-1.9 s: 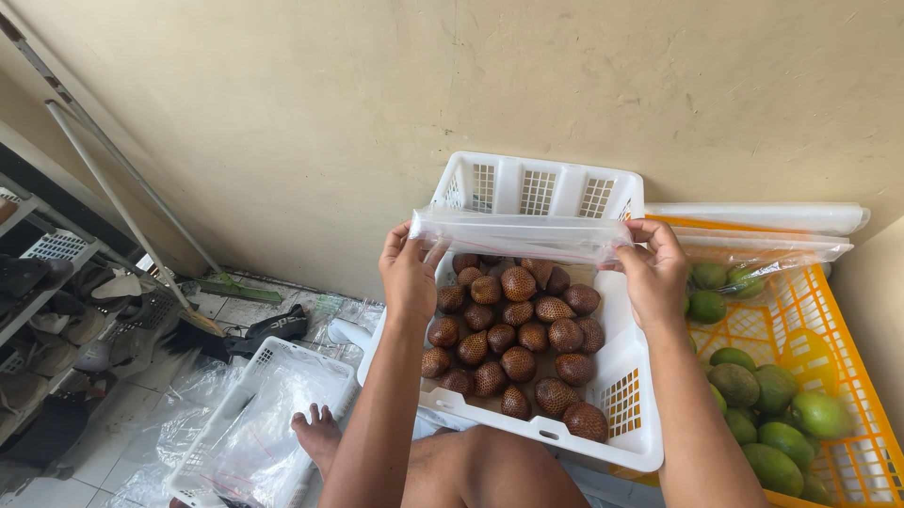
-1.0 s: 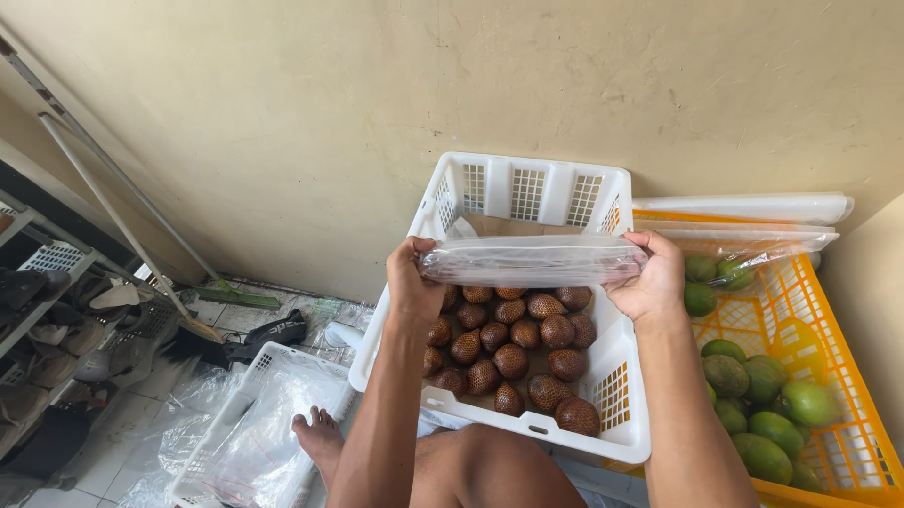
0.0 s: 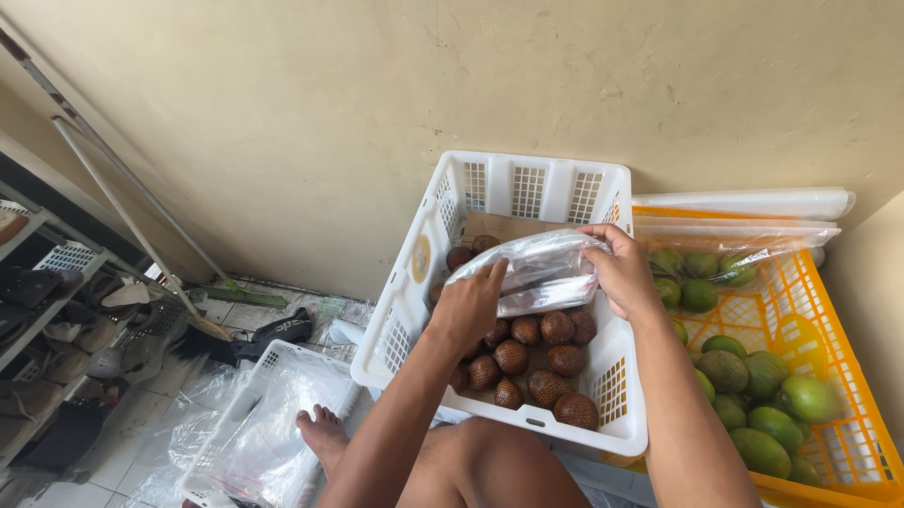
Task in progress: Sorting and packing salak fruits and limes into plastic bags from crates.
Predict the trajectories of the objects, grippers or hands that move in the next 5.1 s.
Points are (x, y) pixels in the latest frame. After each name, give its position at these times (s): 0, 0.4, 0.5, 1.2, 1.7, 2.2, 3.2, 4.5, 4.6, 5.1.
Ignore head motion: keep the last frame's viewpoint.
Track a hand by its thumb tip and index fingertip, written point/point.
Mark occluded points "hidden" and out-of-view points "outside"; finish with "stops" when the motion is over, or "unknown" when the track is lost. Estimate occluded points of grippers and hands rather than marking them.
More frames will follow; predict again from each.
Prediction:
clear plastic bag: (534, 274) (545, 294) (539, 288) (519, 328) (544, 345) (534, 342) (514, 338) (522, 330) stops
yellow-green lime: hidden hidden hidden (641, 311) (641, 311) hidden hidden hidden (648, 303) (685, 246)
left hand: (483, 295)/(504, 264) (516, 313)/(526, 291) (498, 319)/(503, 291) (532, 383)/(491, 298) (513, 355)/(508, 354) (538, 323)/(537, 328) (517, 282)/(511, 289) (489, 264)/(488, 263) (488, 265)/(489, 264) (509, 287)/(491, 262)
right hand: (585, 250)/(577, 232) (586, 250)/(574, 238) (579, 254)/(568, 242) (542, 363)/(526, 316) (554, 392)/(532, 305) (542, 329)/(537, 327) (538, 293)/(528, 314) (625, 325)/(629, 301) (633, 316)/(639, 292) (692, 250)/(699, 228)

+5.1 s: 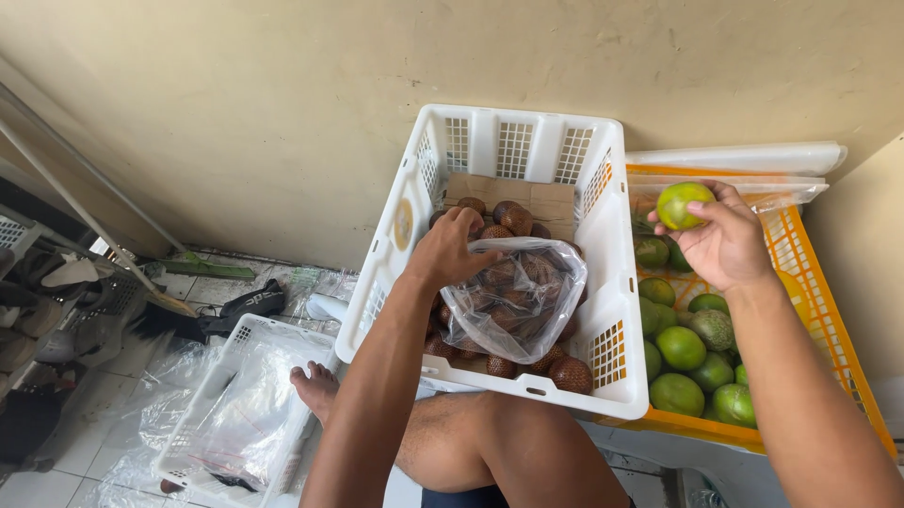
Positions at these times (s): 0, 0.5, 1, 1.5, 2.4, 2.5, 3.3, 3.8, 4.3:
yellow-green lime: (684, 206) (523, 281) (522, 268) stops
small green lime: (650, 251) (650, 251) (650, 251) (650, 251) (676, 225) (687, 215) (513, 287) (506, 296) (506, 296)
left hand: (499, 254)/(479, 228) (489, 251)/(490, 241) (484, 246)/(488, 239) (482, 254)/(486, 243) (482, 259)/(483, 253) (481, 258)/(483, 251) (484, 252)/(484, 249) (481, 252)/(484, 246) (477, 253)/(482, 246)
right hand: (692, 210)/(700, 187) (534, 300)/(516, 271) (545, 236)/(536, 234) (676, 250)/(672, 245) (661, 234)/(691, 229) (677, 214)/(709, 210) (514, 309)/(501, 276) (597, 219)/(592, 210) (671, 264)/(700, 256)

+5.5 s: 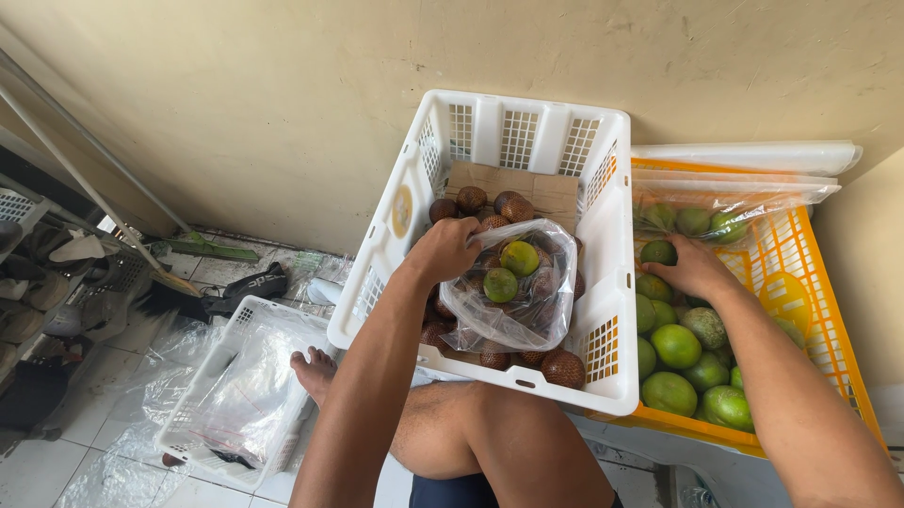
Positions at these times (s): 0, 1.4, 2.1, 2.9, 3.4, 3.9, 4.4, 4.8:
dark green lime: (658, 254) (709, 286) stops
large glossy green lime: hidden (749, 208) (755, 210) (762, 199) (771, 195) (751, 194) (740, 200) (668, 207)
left hand: (477, 242)/(478, 237) (481, 231)/(479, 233) (470, 226)/(471, 237) (492, 224)/(477, 214) (488, 221)/(477, 218) (487, 220)/(477, 217) (486, 220)/(478, 218) (519, 226)/(511, 209)
right hand: (642, 261)/(666, 238) (733, 207)/(748, 197) (772, 180)/(752, 194) (789, 190)/(773, 179) (796, 185)/(777, 178) (775, 200)/(759, 170) (755, 209)/(746, 180) (681, 220)/(663, 178)

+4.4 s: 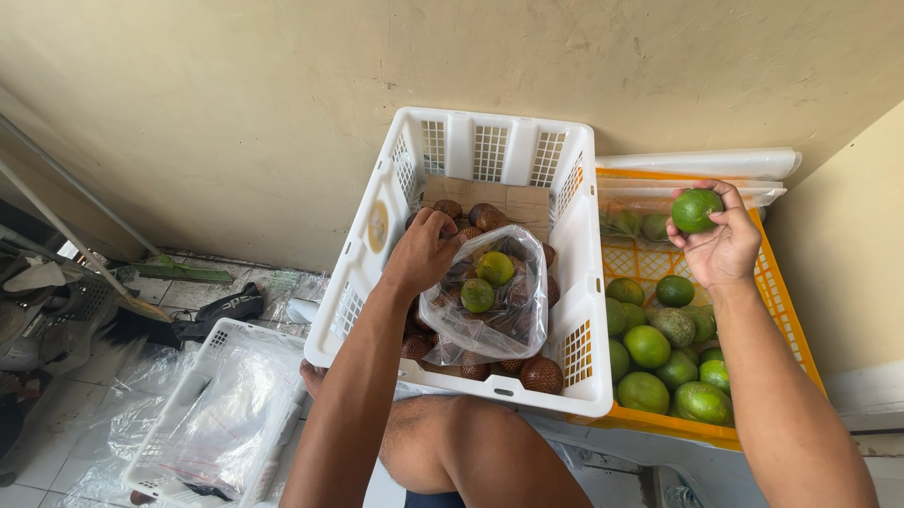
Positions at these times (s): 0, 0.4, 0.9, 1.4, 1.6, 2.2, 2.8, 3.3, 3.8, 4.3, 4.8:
large glossy green lime: (696, 210) (632, 219) (561, 245) (557, 252) (555, 253) (556, 248) (552, 253) stops
left hand: (461, 237)/(453, 234) (494, 241)/(485, 225) (540, 258)/(538, 252) (540, 257)/(533, 255) (542, 262)/(532, 256) (535, 256)/(523, 251) (529, 255)/(523, 252) (523, 256)/(521, 255) (528, 258)/(520, 256) (506, 238)/(506, 244) (421, 226)/(422, 223)
right hand: (711, 218)/(702, 192) (646, 230)/(627, 191) (558, 262)/(553, 219) (557, 271)/(554, 228) (554, 272)/(553, 230) (548, 268)/(560, 222) (537, 274)/(558, 229) stops

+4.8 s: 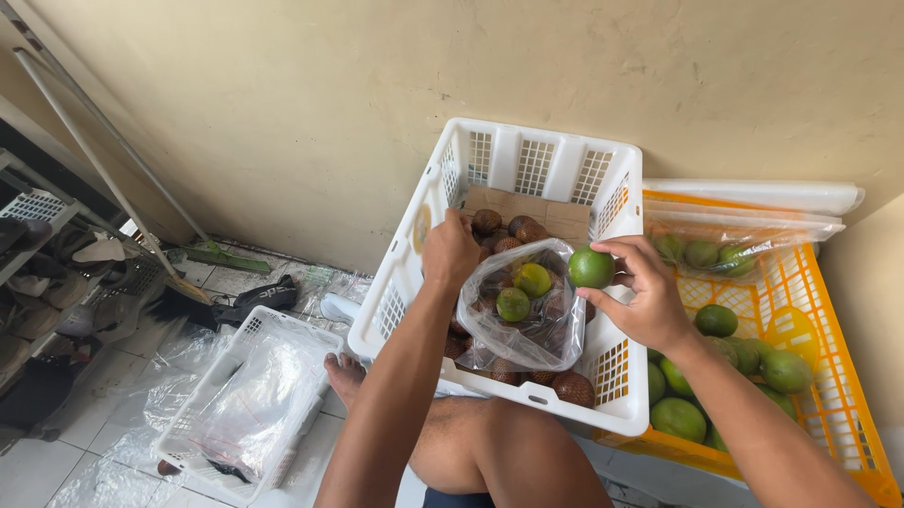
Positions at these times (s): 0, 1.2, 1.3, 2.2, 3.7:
large glossy green lime: (590, 268) (475, 361) stops
green lime: hidden hidden (654, 346) (649, 335) (519, 348)
left hand: (463, 232)/(464, 230) (492, 269)/(473, 271) (500, 264)/(476, 267) (492, 233)/(477, 256) (499, 263)/(481, 265)
right hand: (582, 288)/(596, 244) (533, 288)/(524, 285) (560, 260)/(555, 253) (639, 362)/(625, 331) (553, 314)/(548, 300)

